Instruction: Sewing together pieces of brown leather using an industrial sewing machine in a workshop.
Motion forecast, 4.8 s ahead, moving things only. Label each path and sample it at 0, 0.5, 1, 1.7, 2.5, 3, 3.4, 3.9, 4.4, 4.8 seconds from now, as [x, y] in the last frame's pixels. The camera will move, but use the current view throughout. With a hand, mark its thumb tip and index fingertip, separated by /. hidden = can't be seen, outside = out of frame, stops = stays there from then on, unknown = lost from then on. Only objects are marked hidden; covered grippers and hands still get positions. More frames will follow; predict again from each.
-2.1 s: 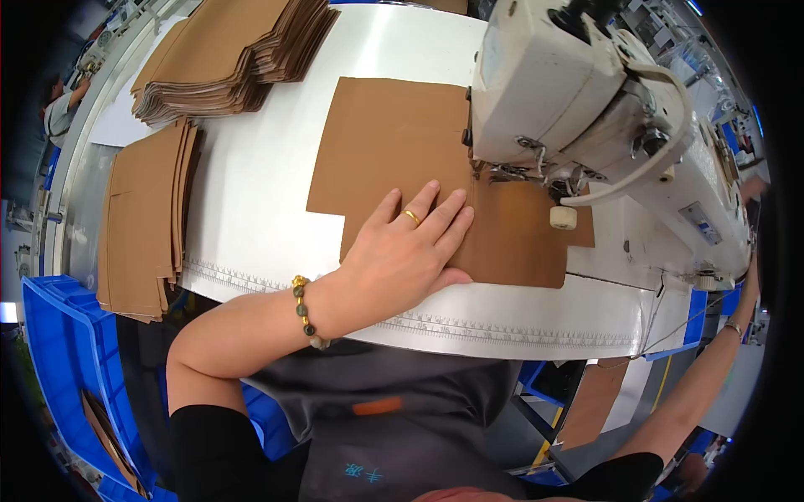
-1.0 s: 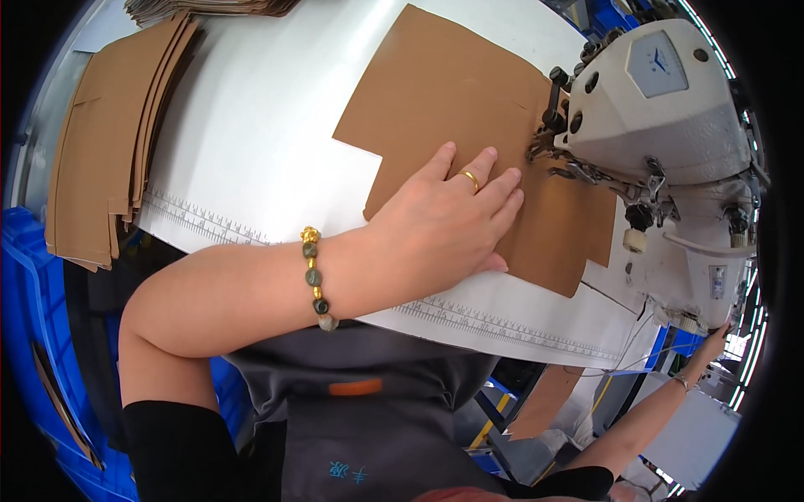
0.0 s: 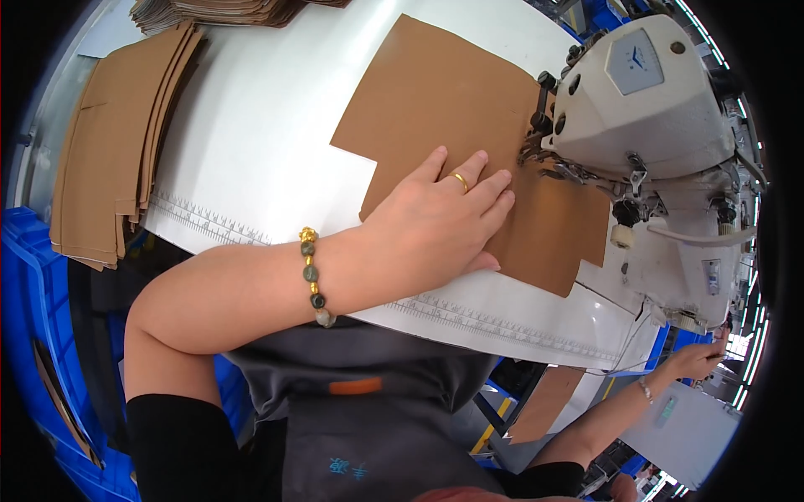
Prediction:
brown leather panel: [487, 151] [498, 159] [490, 161] [490, 161] [495, 162] [499, 159] [498, 157] [503, 157] [502, 157] [444, 188]
red-handled thread snips: hidden [538, 206] [529, 229] [537, 209] [536, 201] [537, 200] [534, 199] [532, 198] [540, 213] [547, 225]
left hand: [485, 256]/[504, 193] [477, 260]/[499, 193] [471, 260]/[497, 191] [469, 259]/[495, 191] [467, 253]/[495, 188] [469, 247]/[497, 182] unknown
right hand: [717, 333]/[717, 326] [536, 204]/[535, 187] [536, 206]/[532, 170] [540, 207]/[551, 215] [544, 206]/[550, 206] [546, 201]/[548, 193] [546, 199]/[551, 199] [547, 197]/[549, 194] [540, 198]/[542, 187] [543, 225]/[551, 207]

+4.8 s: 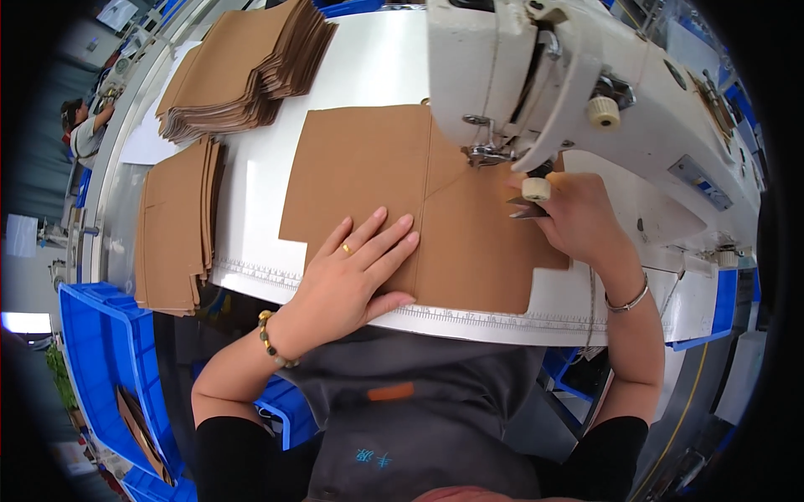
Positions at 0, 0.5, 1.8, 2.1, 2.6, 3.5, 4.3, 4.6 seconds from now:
brown leather panel: [422, 207] [362, 261] [366, 259] [367, 256] [367, 256] [367, 256] [143, 195] [171, 222]
red-handled thread snips: [530, 208] [452, 233] [400, 250] [387, 258] [398, 244] [404, 223] [409, 205] [405, 199]
left hand: [405, 300]/[414, 234] [369, 278]/[360, 244] [355, 242]/[354, 225] [356, 245]/[357, 223] [318, 271]/[313, 255] [260, 298]/[264, 310] [75, 243]/[78, 229] [112, 249]/[109, 249]
right hand: [527, 209]/[527, 190] [452, 246]/[465, 217] [401, 265]/[408, 248] [391, 269]/[398, 259] [394, 250]/[403, 245] [410, 228]/[416, 225] [408, 215]/[411, 205] [411, 211]/[414, 204]

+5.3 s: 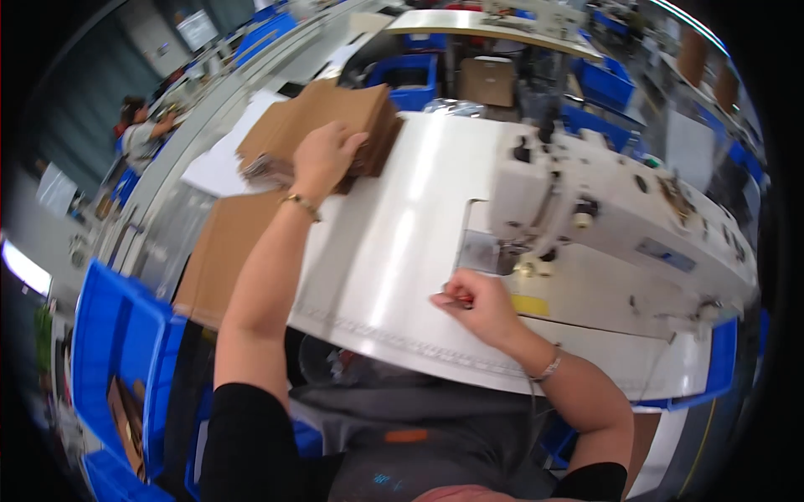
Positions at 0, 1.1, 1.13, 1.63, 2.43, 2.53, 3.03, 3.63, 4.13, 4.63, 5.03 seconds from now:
brown leather panel: [312, 119] [400, 206] [402, 214] [438, 262] [491, 263] [492, 263] [490, 259] [492, 261] [492, 259] [491, 258] [490, 252]
red-handled thread snips: [457, 299] [436, 304] [438, 309] [540, 323] [523, 286] [515, 275] [505, 294] [501, 284] [501, 309] [504, 309] [513, 299]
left hand: [359, 136]/[344, 137] [404, 278]/[403, 268] [413, 287]/[411, 277] [400, 324]/[407, 297] [458, 321]/[477, 294] [458, 317]/[476, 293] [475, 270]/[479, 262] [473, 261]/[475, 256] [469, 259]/[474, 255] [473, 284]/[481, 255] [485, 309]/[491, 251]
right hand: [428, 303]/[453, 300] [453, 295]/[449, 274] [458, 297]/[453, 276] [548, 311]/[537, 297] [535, 279]/[538, 272] [523, 270]/[529, 266] [518, 278]/[508, 261] [504, 286]/[503, 270] [506, 294]/[503, 275] [508, 294]/[505, 271] [518, 284]/[510, 264]

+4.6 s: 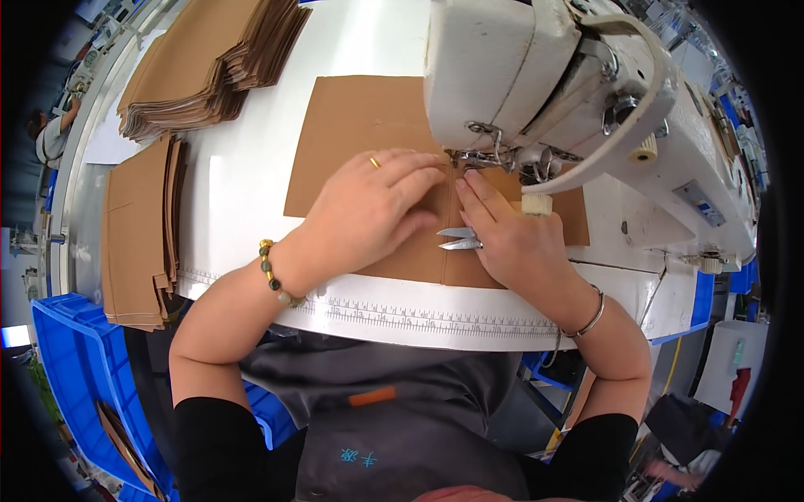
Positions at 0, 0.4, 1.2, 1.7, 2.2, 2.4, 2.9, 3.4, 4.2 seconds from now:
brown leather panel: [445, 178] [446, 168] [434, 167] [433, 168] [431, 170] [433, 167] [442, 167] [446, 165] [449, 168]
red-handled thread snips: [467, 238] [479, 226] hidden hidden hidden hidden hidden [486, 227] [475, 236]
left hand: [422, 211]/[430, 171] [442, 245]/[443, 164] [445, 235]/[445, 162] [445, 235]/[443, 162] [443, 234]/[442, 164] [446, 235]/[444, 162] [444, 244]/[448, 176] [440, 251]/[434, 173] [440, 249]/[436, 172]
right hand: [472, 218]/[465, 188] [484, 206]/[472, 179] unknown

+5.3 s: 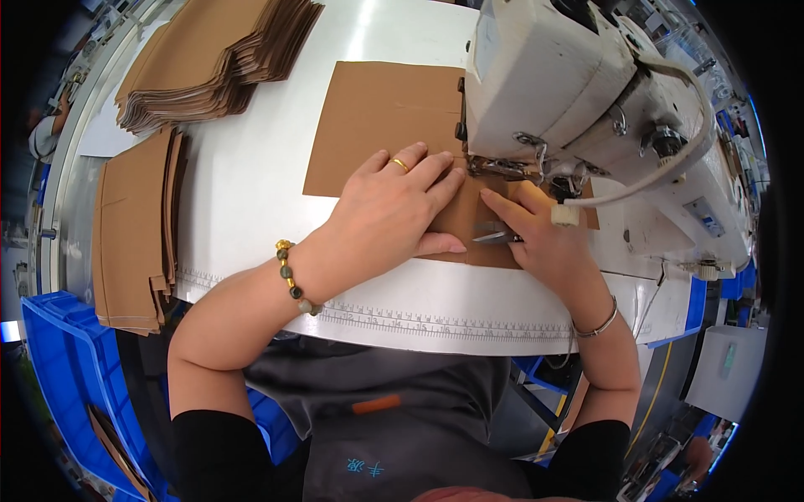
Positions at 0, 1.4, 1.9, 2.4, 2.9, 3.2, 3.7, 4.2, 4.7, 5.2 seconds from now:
brown leather panel: [460, 163] [388, 246] [387, 246] [390, 247] [389, 258] [388, 264] [393, 261] [394, 263] [396, 259] [378, 281]
red-handled thread snips: [499, 233] [524, 233] [516, 231] [516, 233] [514, 232] [506, 225] [506, 227] [508, 227] [505, 236] [502, 246]
left hand: [457, 245]/[457, 169] [381, 348]/[362, 277] [383, 343]/[382, 287] [386, 344]/[381, 287] [403, 370]/[390, 306] [417, 426]/[409, 401] [395, 365]/[420, 370] [406, 375]/[416, 372] [404, 375]/[416, 370] [374, 393]/[389, 385]
right hand: [510, 226]/[485, 193] [499, 238]/[500, 232] [492, 242]/[496, 230] [492, 243]/[498, 230] [492, 244]/[501, 231] [485, 242]/[507, 226] stops

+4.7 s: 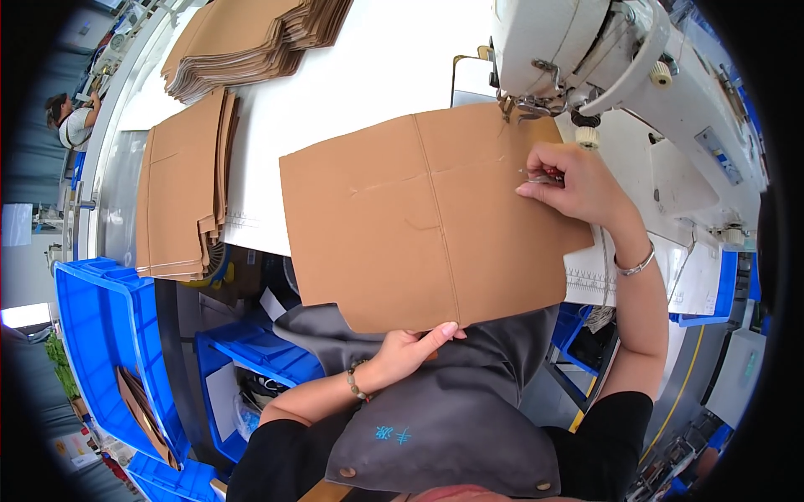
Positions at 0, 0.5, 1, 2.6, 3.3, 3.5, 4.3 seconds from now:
brown leather panel: [438, 216] [421, 232] [424, 230] stops
red-handled thread snips: [541, 185] [539, 193] [540, 190] [478, 224] [603, 193] stops
left hand: [444, 327]/[455, 324] [413, 342]/[428, 334] [419, 353]/[434, 343] [368, 248]/[361, 241] [287, 267]/[281, 264] stops

